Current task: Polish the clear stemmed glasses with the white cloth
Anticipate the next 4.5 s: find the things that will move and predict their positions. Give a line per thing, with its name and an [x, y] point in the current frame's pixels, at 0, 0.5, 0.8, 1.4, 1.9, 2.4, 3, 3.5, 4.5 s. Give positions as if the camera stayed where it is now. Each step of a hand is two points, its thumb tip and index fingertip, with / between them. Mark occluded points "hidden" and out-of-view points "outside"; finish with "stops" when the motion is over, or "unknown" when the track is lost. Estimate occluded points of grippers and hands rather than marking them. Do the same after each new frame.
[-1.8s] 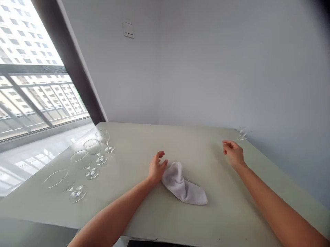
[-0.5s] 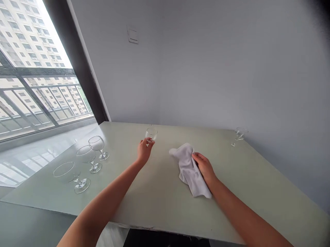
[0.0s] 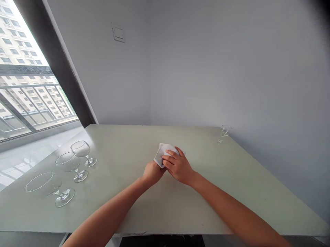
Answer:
white cloth: [164, 154] [174, 165] [173, 169] [175, 170] [174, 157] [175, 166] [170, 168] [170, 171] [171, 171]
clear stemmed glass: [161, 158] [167, 158] [168, 156] [170, 155] [167, 152] [168, 157] [165, 162] [167, 159] [167, 167]
left hand: [166, 164]/[165, 167] [166, 165]/[166, 161] [163, 161]/[165, 151] [157, 159]/[163, 149] [153, 156]/[160, 147] [159, 159]/[163, 152] [160, 164]/[162, 161] [161, 162]/[162, 160] [163, 169]/[155, 173]
right hand: [168, 165]/[163, 165] [180, 148]/[175, 153] [181, 152]/[175, 157] [181, 151]/[178, 156] [177, 156]/[173, 153] [174, 163]/[170, 161] [171, 172]/[167, 165] [175, 162]/[172, 161] [177, 177]/[172, 175]

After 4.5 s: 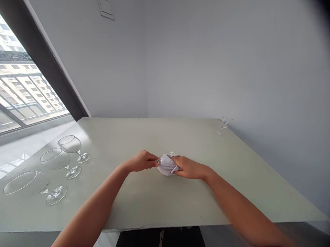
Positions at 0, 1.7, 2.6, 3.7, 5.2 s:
white cloth: [168, 165] [178, 161] [171, 181] [158, 169] [166, 187]
clear stemmed glass: [163, 163] [169, 157] [159, 154] [151, 151] [158, 144]
left hand: [159, 164]/[151, 169] [169, 158]/[170, 161] [165, 159]/[165, 151] [160, 152]/[157, 152] [162, 154]/[153, 141]
right hand: [174, 172]/[169, 170] [181, 145]/[175, 154] [165, 162]/[160, 165] [164, 172]/[154, 174] [161, 154]/[161, 156]

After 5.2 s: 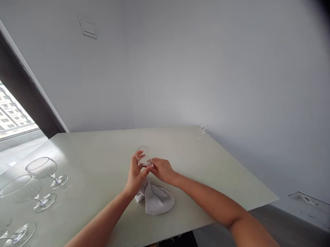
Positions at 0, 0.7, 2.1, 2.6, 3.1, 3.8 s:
white cloth: [156, 198] [156, 198] [150, 205] [151, 205] [153, 200] [160, 173]
clear stemmed glass: [144, 157] [195, 132] stops
clear stemmed glass: [7, 231] [7, 231] [7, 231] [7, 231] outside [11, 224]
left hand: [149, 165]/[141, 154] [149, 166]/[150, 163] [104, 162]/[96, 157] [9, 245]/outside [21, 225]/outside [59, 202]/[55, 197]
right hand: [149, 166]/[150, 167] [191, 138]/[191, 139] [143, 195]/[140, 190] [144, 193]/[141, 191] [148, 188]/[146, 181] [160, 164]/[156, 158]

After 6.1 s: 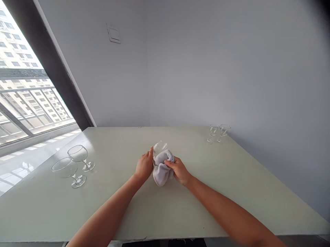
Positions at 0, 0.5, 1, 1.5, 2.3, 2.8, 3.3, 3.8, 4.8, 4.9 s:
white cloth: [162, 169] [178, 151] [174, 162] [174, 169] [168, 166] [166, 169] [174, 171] [176, 174] [175, 179] [177, 181]
clear stemmed glass: [160, 150] [158, 145] [168, 156] [166, 157] [163, 154] [165, 158] [173, 160] [171, 162] [169, 171] [171, 169]
left hand: [151, 160]/[154, 148] [154, 154]/[155, 151] [160, 160]/[162, 155] [153, 157]/[160, 152] [155, 158]/[157, 153] [159, 160]/[162, 154] [164, 164]/[167, 157] [165, 166]/[166, 166] [166, 173]/[160, 182] [167, 170]/[166, 177]
right hand: [166, 159]/[164, 160] [184, 144]/[185, 151] [179, 147]/[173, 152] [173, 153]/[174, 157] [172, 155]/[169, 156] [168, 160]/[165, 159] [175, 162]/[172, 163] [176, 166]/[174, 166] [178, 183]/[174, 180] [178, 177]/[174, 175]

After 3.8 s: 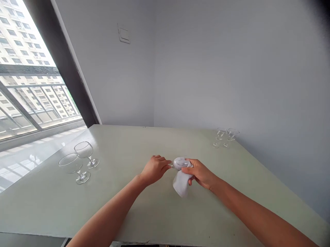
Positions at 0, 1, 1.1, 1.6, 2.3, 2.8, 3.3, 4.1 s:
white cloth: [181, 177] [181, 182] [183, 184] [183, 181] [198, 145] [168, 154] [171, 149] [166, 160]
clear stemmed glass: [177, 164] [175, 173] [177, 171] [177, 170] [168, 149] [166, 154] [166, 151] [164, 148]
left hand: [170, 167]/[171, 168] [171, 175]/[165, 183] [172, 172]/[170, 179] [173, 173]/[166, 177] [164, 156]/[171, 160] [169, 168]/[166, 176] [164, 157]/[163, 160] [161, 155]/[159, 157]
right hand: [182, 169]/[179, 168] [184, 186]/[179, 183] [184, 180]/[180, 177] [185, 183]/[178, 178] [202, 149]/[197, 143] [169, 157]/[175, 164] [178, 146]/[174, 147] [166, 158]/[163, 158]

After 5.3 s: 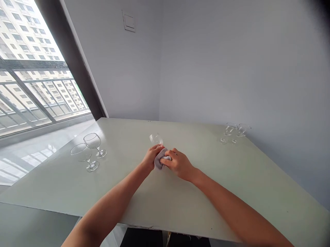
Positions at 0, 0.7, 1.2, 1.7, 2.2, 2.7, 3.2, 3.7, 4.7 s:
white cloth: [161, 158] [171, 156] [171, 168] [171, 180] [171, 180] [171, 180] [171, 180] [169, 176] [178, 176]
clear stemmed glass: [157, 143] [153, 141] [156, 145] [163, 147] [210, 132] [215, 131] stops
left hand: [163, 145]/[163, 146] [163, 145]/[161, 145] [165, 148]/[162, 147] [169, 152]/[166, 147] [178, 166]/[180, 160] [177, 166]/[180, 165] [171, 156]/[174, 154] [142, 151]/[142, 146] unknown
right hand: [168, 162]/[161, 162] [172, 152]/[170, 152] unknown

